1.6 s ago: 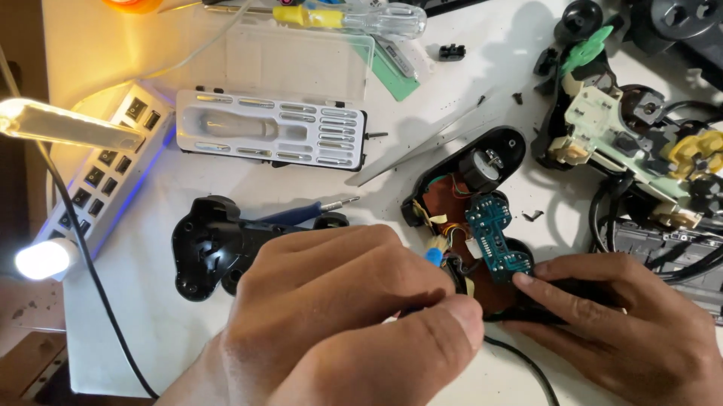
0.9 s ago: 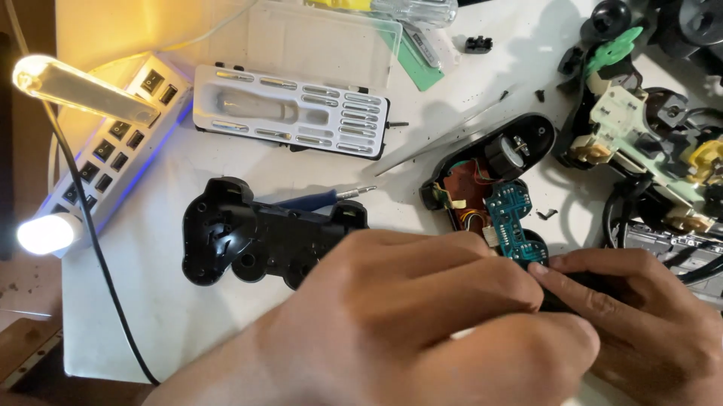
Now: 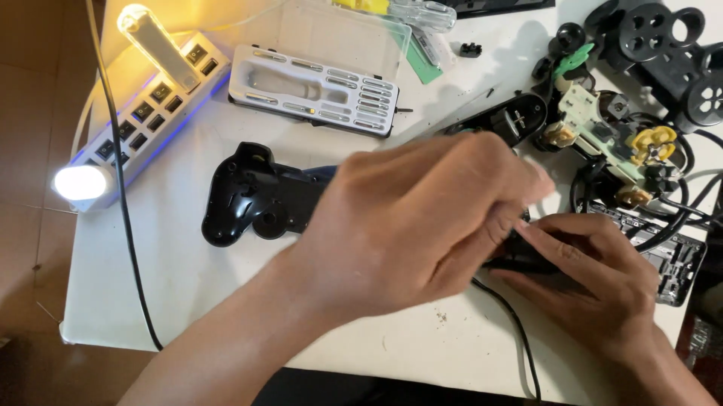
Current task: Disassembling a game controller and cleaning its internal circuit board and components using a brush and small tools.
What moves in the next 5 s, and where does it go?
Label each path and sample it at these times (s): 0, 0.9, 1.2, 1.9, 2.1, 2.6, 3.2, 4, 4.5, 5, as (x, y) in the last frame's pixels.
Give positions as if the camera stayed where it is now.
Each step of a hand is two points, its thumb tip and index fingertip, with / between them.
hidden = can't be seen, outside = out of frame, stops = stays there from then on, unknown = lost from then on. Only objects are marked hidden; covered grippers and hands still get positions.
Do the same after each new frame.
blue-handled cleaning brush: hidden hidden hidden hidden hidden (497, 220) (495, 177) (491, 113) (475, 132) (455, 125)
opened wired controller with blue circuit board: (506, 214) (510, 217) (510, 218) (496, 194) (496, 188) (494, 184) (497, 205) (504, 205) (499, 193) (497, 190)
left hand: (501, 179)/(518, 204) (457, 172)/(505, 191) (479, 173)/(511, 211) (562, 258)/(552, 282) (564, 253)/(553, 261) (532, 207)/(534, 221) (501, 157)/(513, 178) (477, 143)/(529, 175) (477, 127)/(494, 145) (474, 117)/(487, 139)
right hand: (501, 271)/(527, 226) (496, 269)/(524, 226) (499, 269)/(528, 227) (523, 257)/(527, 230) (517, 256)/(536, 246) (502, 268)/(527, 224) (499, 256)/(524, 212) (497, 259)/(524, 213) (504, 261)/(527, 207) (506, 262)/(529, 207)

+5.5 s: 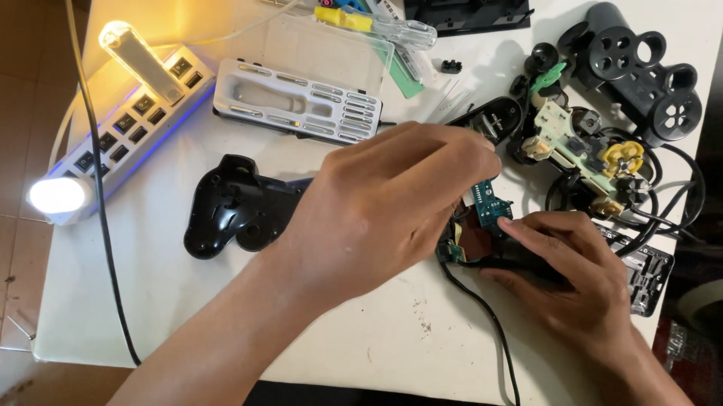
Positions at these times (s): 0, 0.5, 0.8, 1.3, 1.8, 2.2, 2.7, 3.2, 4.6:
blue-handled cleaning brush: (464, 143) (500, 141) (505, 139) (392, 121) (426, 137) (454, 150) (453, 140) (455, 139) (437, 189)
opened wired controller with blue circuit board: (482, 205) (483, 210) (484, 214) (477, 198) (478, 194) (480, 194) (479, 195) (479, 195) (506, 187)
left hand: (460, 149)/(479, 173) (471, 166)/(496, 179) (453, 166)/(506, 191) (425, 113)/(444, 127) (412, 139)/(454, 156) (473, 153)/(478, 155) (487, 147)/(489, 134) (501, 140)/(476, 142) (509, 186)/(488, 203)
right hand: (488, 272)/(509, 219) (487, 272)/(508, 221) (489, 270)/(508, 222) (486, 269)/(505, 218) (487, 270)/(505, 220) (485, 269)/(507, 215) (480, 235)/(518, 145) (480, 301)/(516, 152) (489, 285)/(500, 231)

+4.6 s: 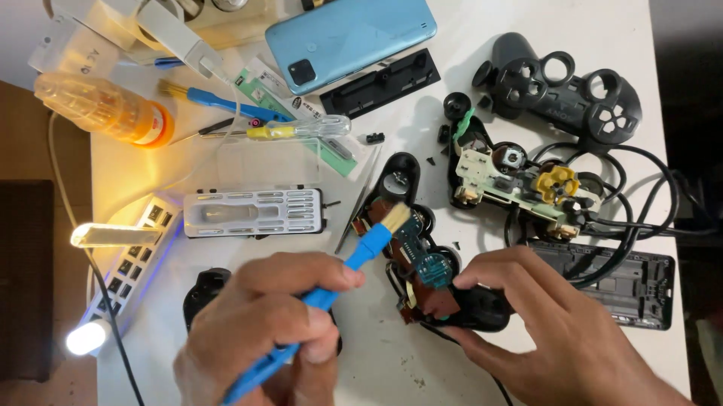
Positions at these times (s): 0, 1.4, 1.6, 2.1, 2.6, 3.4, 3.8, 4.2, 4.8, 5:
blue-handled cleaning brush: (320, 298) (349, 251) (185, 297) (315, 243) (362, 267) (185, 181) (132, 189) stops
opened wired controller with blue circuit board: (416, 257) (408, 234) (404, 243) (313, 323) (331, 295) (350, 367) hidden hidden hidden hidden
left hand: (334, 311)/(319, 329) (363, 294)/(371, 280) (205, 241)/(195, 218) (227, 325)/(305, 250) (342, 287)/(337, 281) (268, 277)/(222, 279) (359, 284)/(339, 248) (348, 259)/(349, 186) (318, 251)/(295, 178) (325, 253)/(310, 167)
right hand: (455, 335)/(452, 281) (453, 334)/(450, 278) (471, 306)/(462, 252) (426, 328)/(429, 215) (429, 319)/(425, 228) (485, 361)/(466, 249) (498, 333)/(476, 239) (499, 308)/(497, 199) (427, 322)/(423, 294) (433, 325)/(425, 300)

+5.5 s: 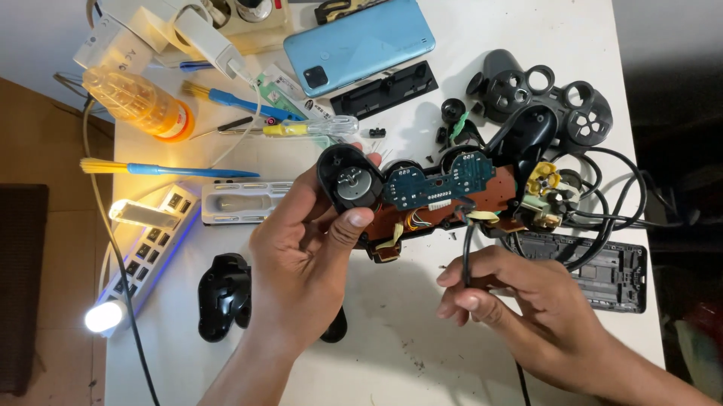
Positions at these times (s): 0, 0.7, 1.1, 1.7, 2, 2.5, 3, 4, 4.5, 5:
opened wired controller with blue circuit board: (438, 192) hidden hidden (427, 206) (426, 205) hidden (426, 215) (426, 222) (369, 314) (339, 321)
left hand: (366, 213)/(350, 155) (333, 215)/(319, 147) (334, 219)/(321, 151) (371, 235)/(356, 166) (367, 230)/(350, 165) (362, 225)/(346, 162) (389, 237)/(375, 183) (356, 217)/(341, 153) (375, 228)/(365, 159) (366, 220)/(371, 159)
right hand: (466, 296)/(444, 284) (479, 304)/(477, 313) (455, 315)/(450, 306) (453, 286)/(461, 272) (468, 282)/(455, 277) (484, 283)/(465, 316) (476, 246)/(455, 265) (478, 337)/(452, 265) (455, 233)/(433, 179) (457, 233)/(445, 186)

